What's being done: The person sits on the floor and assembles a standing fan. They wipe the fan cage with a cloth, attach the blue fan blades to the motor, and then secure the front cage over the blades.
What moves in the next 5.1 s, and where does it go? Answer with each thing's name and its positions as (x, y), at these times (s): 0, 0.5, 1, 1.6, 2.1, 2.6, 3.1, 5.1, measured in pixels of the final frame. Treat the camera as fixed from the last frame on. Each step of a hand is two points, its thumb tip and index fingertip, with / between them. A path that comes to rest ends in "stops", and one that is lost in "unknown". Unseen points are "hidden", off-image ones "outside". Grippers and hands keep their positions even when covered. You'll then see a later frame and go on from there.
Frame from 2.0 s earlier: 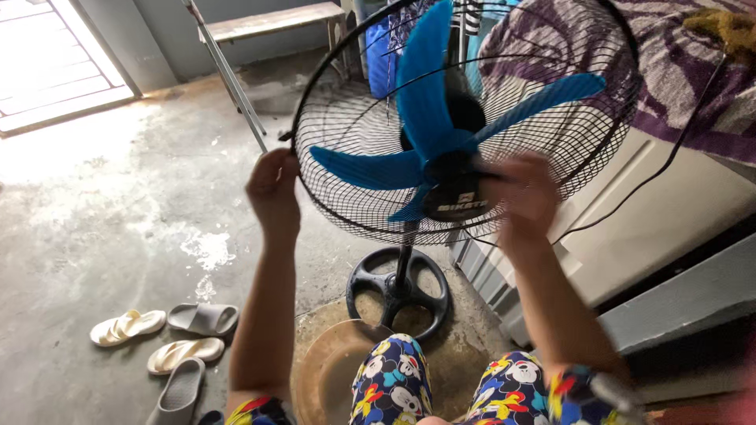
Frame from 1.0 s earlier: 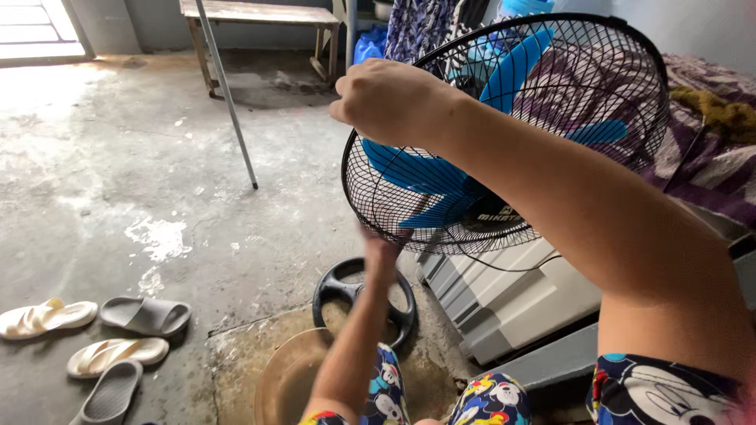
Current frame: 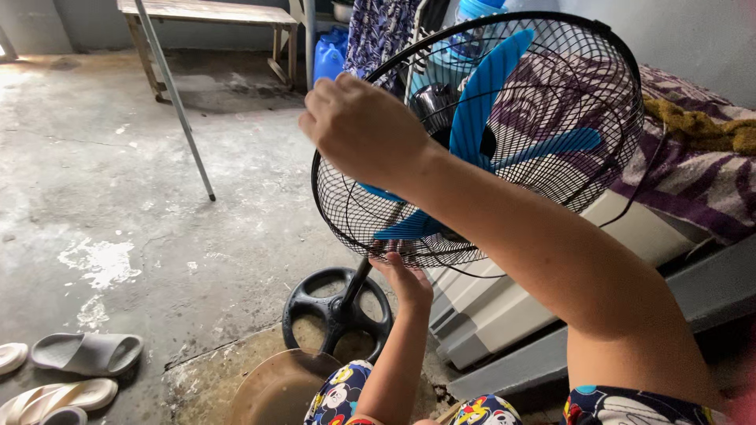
black standing fan with blue blades: (463, 171) (479, 170) (450, 179) (474, 181) (476, 184) (476, 186) (480, 193) (477, 194)
left hand: (390, 260)/(375, 240) (393, 262)/(376, 250) (303, 261)/(312, 240) (272, 99)/(290, 32) (271, 100)/(305, 31) (283, 77)/(300, 17) (303, 193)/(302, 153) (313, 285)/(316, 273)
right hand: (321, 122)/(332, 122) (336, 144)/(357, 102) (598, 213)/(592, 187) (597, 197)/(552, 162) (592, 189)/(546, 167) (572, 203)/(547, 184) (645, 195)/(623, 161) (745, 168)/outside

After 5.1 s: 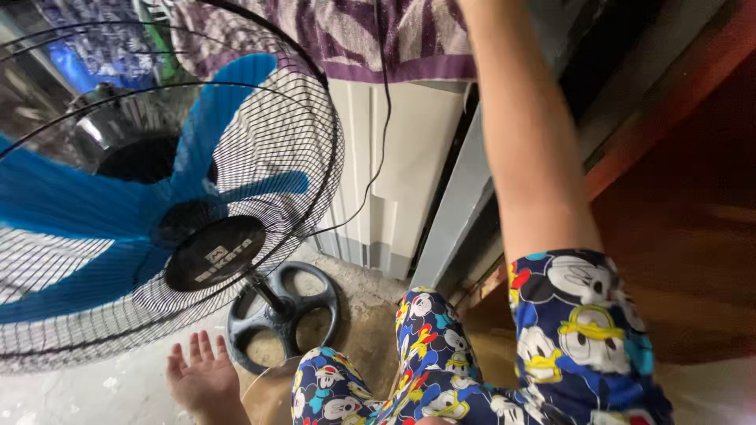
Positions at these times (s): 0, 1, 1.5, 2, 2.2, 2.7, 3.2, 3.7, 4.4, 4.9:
black standing fan with blue blades: (183, 213) (183, 213) (183, 213) (157, 171) (186, 164) (171, 153) (210, 230) stops
olive-brown cloth: hidden (291, 340) (318, 269) (215, 7) (136, 238) (245, 154) (330, 261) (371, 311) (372, 277) (364, 262)
left hand: (168, 361)/(175, 341) (254, 351)/(255, 346) (254, 317)/(213, 277) outside outside outside (220, 340)/(186, 342) (203, 392)/(173, 394) (339, 322)/(333, 292) (355, 258)/(349, 244)
right hand: (407, 16)/outside (329, 297)/(316, 262) (362, 267)/(329, 233) (156, 129)/(142, 92) (135, 260)/(94, 231) (87, 188)/(45, 133) (320, 249)/(307, 242) (354, 282)/(351, 279) (353, 292)/(349, 286) (374, 258)/(372, 246)

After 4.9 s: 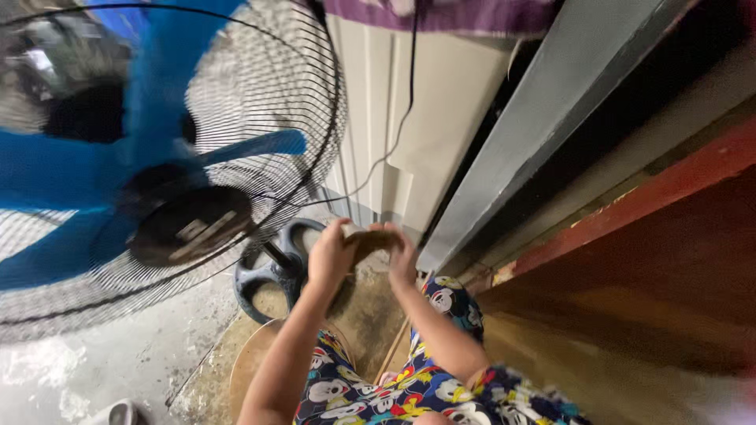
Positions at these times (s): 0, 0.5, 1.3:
black standing fan with blue blades: (154, 183) (154, 183) (160, 200)
olive-brown cloth: (369, 243) (295, 245) (304, 214)
left hand: (358, 240)/(353, 224) (68, 282)/outside outside
right hand: (380, 240)/(378, 226) (280, 270)/(281, 223) (288, 197)/(290, 172)

